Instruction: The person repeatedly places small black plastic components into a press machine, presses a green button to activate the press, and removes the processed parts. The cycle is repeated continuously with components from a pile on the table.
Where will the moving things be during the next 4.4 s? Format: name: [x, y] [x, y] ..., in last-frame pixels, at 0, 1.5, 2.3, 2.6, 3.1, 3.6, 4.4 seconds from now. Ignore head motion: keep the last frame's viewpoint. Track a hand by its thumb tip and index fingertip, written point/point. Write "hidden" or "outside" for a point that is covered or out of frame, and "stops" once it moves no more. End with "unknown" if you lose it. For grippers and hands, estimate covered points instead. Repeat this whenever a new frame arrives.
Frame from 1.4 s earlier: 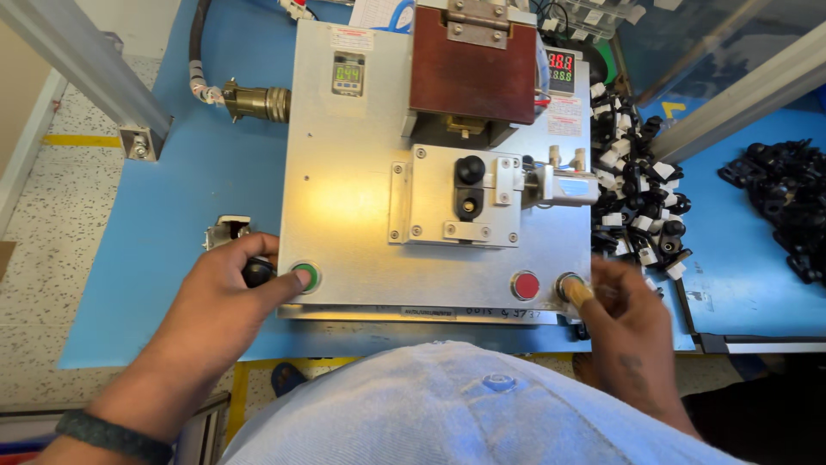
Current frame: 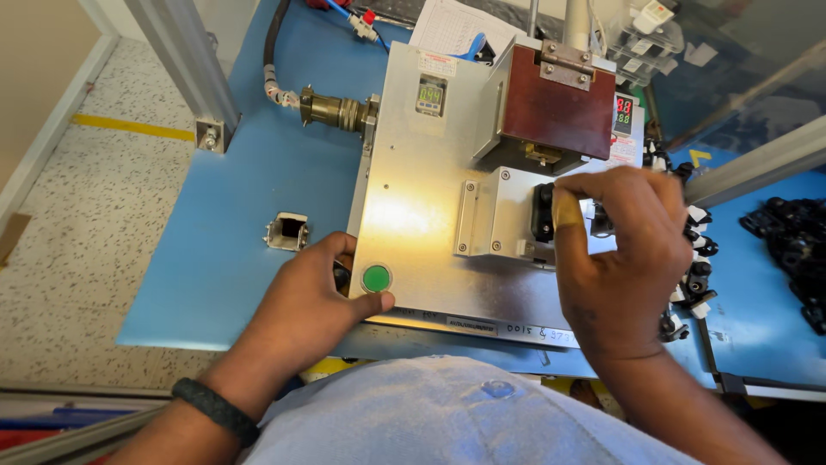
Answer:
small black plastic component: [342, 275] [339, 266] [432, 217] [513, 200] [508, 147] [364, 132] [330, 267]
small black plastic component: [543, 212] [571, 216] [571, 216] [568, 213] [560, 212] [411, 153] [353, 264]
small black plastic component: hidden hidden [646, 310] [673, 238] [597, 198] [602, 319] [544, 215]
left hand: [395, 297]/[369, 254] [382, 275]/[373, 268] [482, 225]/[462, 195] [560, 217]/[550, 182] [559, 158]/[561, 148] [412, 143]/[414, 133] [389, 283]/[372, 265]
right hand: [564, 201]/[564, 195] [609, 303]/[605, 294] [673, 313]/[675, 299] [717, 257]/[718, 230] [627, 206]/[621, 175] [603, 319]/[597, 296] [557, 216]/[557, 190]

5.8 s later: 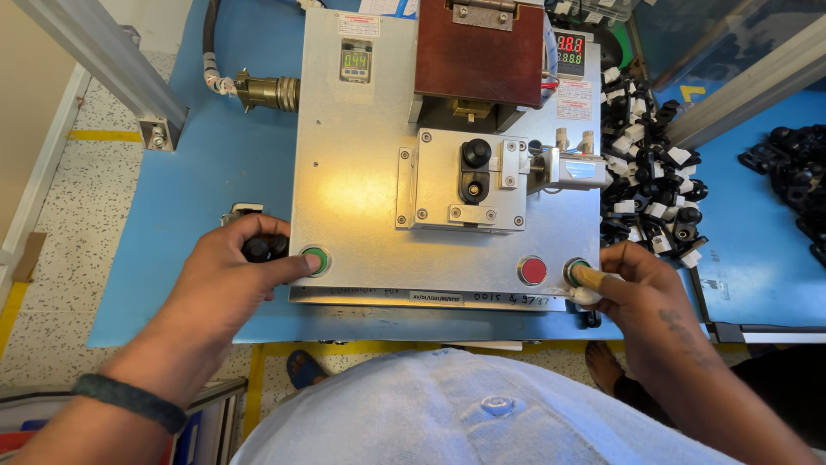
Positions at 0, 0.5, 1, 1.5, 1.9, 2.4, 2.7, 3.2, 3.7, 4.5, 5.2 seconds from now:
small black plastic component: [256, 249] [235, 255] [232, 272] [233, 268] [241, 267] [255, 249] [252, 253] [224, 249] [371, 182] [218, 235] [256, 238]
small black plastic component: [277, 247] [265, 251] [264, 252] [262, 255] [270, 264] [278, 248] [273, 253] [246, 249] [397, 181] [237, 226] [278, 228]
small black plastic component: [475, 171] [475, 171] [481, 171] [472, 172] [468, 176] [474, 173] [474, 173] [474, 173] [474, 173] [260, 242] [282, 244]
small black plastic component: hidden hidden hidden hidden hidden hidden hidden hidden [595, 253] [495, 165] [478, 170]
left hand: [319, 261]/[302, 247] [281, 245]/[278, 233] [281, 257]/[280, 252] [284, 259]/[287, 249] [305, 262]/[299, 259] [323, 259]/[308, 252] [320, 262]/[300, 260] [290, 254]/[272, 244] [439, 188]/[410, 165] [279, 219]/[275, 213] [319, 260]/[300, 228]
right hand: [583, 276]/[583, 274] [552, 216]/[580, 175] [479, 194]/[469, 168] [484, 173]/[472, 163] [490, 169]/[475, 160] [592, 288]/[590, 278] [570, 273]/[573, 264] [588, 259]/[588, 259] [621, 239]/[613, 237] [475, 162]/[456, 128] [583, 272]/[588, 256]

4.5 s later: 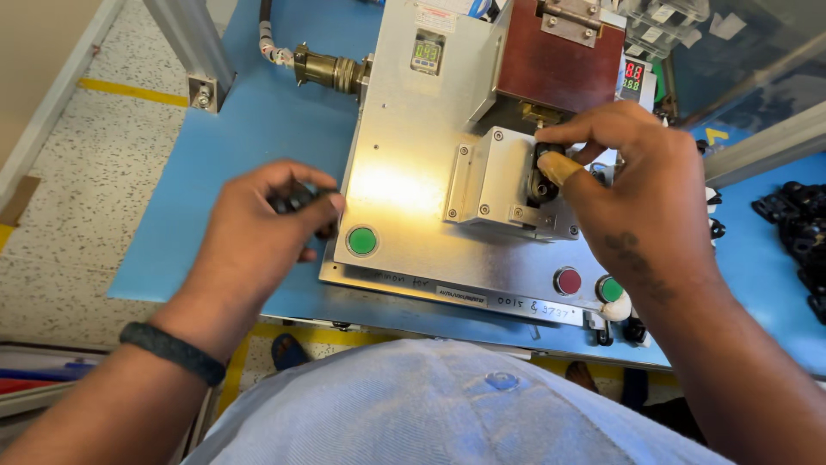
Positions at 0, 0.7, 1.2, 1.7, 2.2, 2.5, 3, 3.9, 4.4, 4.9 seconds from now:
small black plastic component: [280, 204] [313, 212] [301, 213] hidden hidden hidden hidden hidden hidden hidden
small black plastic component: [301, 198] [335, 205] [326, 205] hidden hidden hidden hidden hidden hidden hidden
small black plastic component: [323, 217] [339, 222] [320, 225] hidden hidden hidden hidden hidden hidden hidden
small black plastic component: [546, 173] [527, 176] [527, 176] [528, 183] [533, 168] [529, 174] [548, 178] [548, 178] [548, 178] [556, 179]
small black plastic component: hidden hidden hidden hidden hidden hidden hidden hidden [612, 311] [645, 186]
left hand: [342, 197]/[336, 190] [372, 242]/[352, 209] [358, 229]/[340, 207] unknown
right hand: [552, 168]/[540, 133] [617, 288]/[620, 272] [635, 257]/[657, 225] [521, 191]/[537, 170] [554, 176]/[550, 173] [545, 172]/[540, 152] [624, 307]/[636, 298] [598, 288]/[592, 272] [628, 316]/[641, 299] [700, 193]/[701, 162]

